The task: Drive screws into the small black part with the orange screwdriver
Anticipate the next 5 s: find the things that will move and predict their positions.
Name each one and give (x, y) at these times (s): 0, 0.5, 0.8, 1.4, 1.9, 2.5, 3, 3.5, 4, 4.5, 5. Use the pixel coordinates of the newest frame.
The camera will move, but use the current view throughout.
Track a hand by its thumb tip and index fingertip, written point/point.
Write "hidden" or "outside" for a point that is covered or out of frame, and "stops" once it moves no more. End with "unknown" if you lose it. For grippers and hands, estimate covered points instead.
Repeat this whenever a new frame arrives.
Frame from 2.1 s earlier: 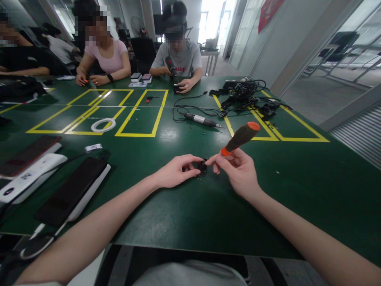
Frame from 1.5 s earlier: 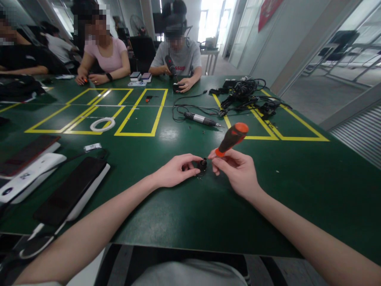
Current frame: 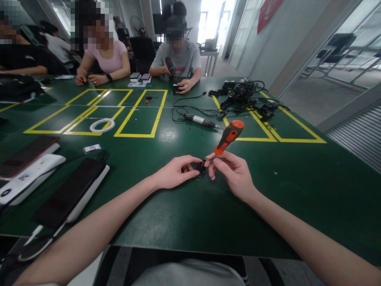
orange and black screwdriver: (224, 144) (224, 147) (227, 156) (223, 147) (224, 150) (224, 148) (228, 148) (230, 154) (226, 148) (229, 148) (229, 152)
right hand: (213, 160)/(208, 160) (212, 161)/(209, 161) (209, 164)/(211, 168) (213, 159)/(208, 168) (211, 160)/(210, 166) (214, 158)/(209, 163) stops

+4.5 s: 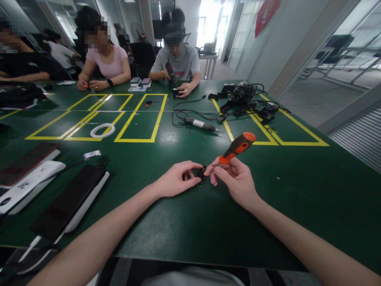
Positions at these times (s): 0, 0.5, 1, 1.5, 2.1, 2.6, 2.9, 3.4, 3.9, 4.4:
orange and black screwdriver: (230, 154) (229, 158) (228, 156) (227, 156) (228, 160) (224, 160) (225, 153) (231, 165) (231, 158) (231, 158)

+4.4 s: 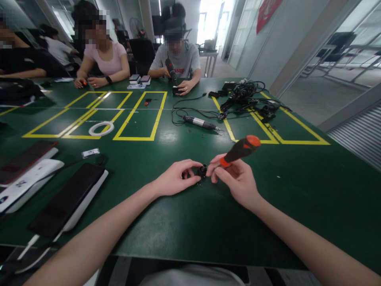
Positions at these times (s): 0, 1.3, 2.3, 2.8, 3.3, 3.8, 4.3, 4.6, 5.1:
orange and black screwdriver: (232, 156) (229, 157) (232, 156) (232, 152) (230, 151) (229, 148) (229, 154) (230, 157) (234, 155)

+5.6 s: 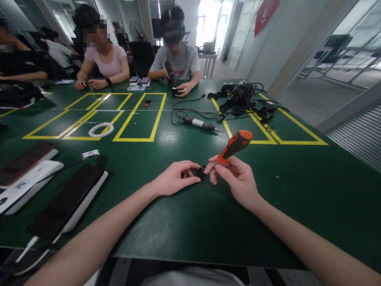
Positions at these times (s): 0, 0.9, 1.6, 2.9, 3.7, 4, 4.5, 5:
right hand: (215, 166)/(210, 164) (213, 167)/(213, 171) (215, 165)/(213, 164) (211, 165)/(210, 168) (210, 168)/(211, 170) (211, 164)/(209, 169) (211, 167)/(211, 171) (210, 169)/(210, 173)

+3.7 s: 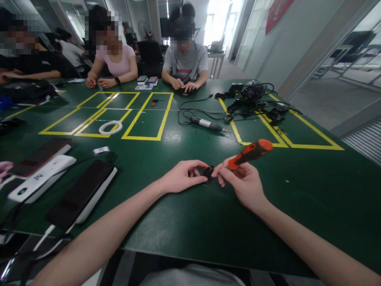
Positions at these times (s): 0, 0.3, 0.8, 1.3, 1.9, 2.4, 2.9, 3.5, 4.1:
orange and black screwdriver: (240, 159) (237, 150) (238, 157) (236, 159) (241, 158) (242, 153) (238, 154) (243, 159) (242, 155)

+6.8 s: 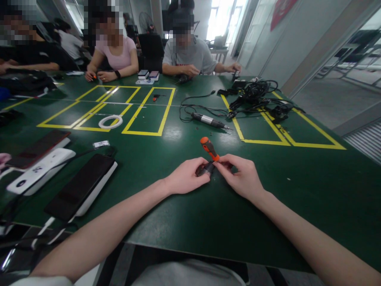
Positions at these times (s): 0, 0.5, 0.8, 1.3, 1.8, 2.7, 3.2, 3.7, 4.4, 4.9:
orange and black screwdriver: (214, 156) (230, 143) (222, 154) (219, 152) stops
small black plastic part: (205, 169) (200, 160) (200, 160) (202, 157) (192, 162) (192, 161) (191, 160) (192, 162) stops
round metal piece with shaft: hidden hidden hidden (218, 159) (237, 147) (237, 141) (212, 164) (212, 164) (240, 169) hidden
left hand: (208, 175)/(210, 172) (203, 168)/(202, 158) (206, 168)/(206, 158) (208, 165)/(206, 154) (203, 166)/(205, 162) (201, 162)/(204, 160) (199, 160)/(202, 159) (200, 164)/(204, 165) stops
right hand: (215, 164)/(214, 166) (223, 153)/(222, 158) (224, 157)/(222, 158) (215, 162)/(213, 152) (238, 140)/(238, 139) (233, 149)/(234, 143) (215, 168)/(217, 160) (214, 170)/(212, 157) (233, 178)/(233, 173) unknown

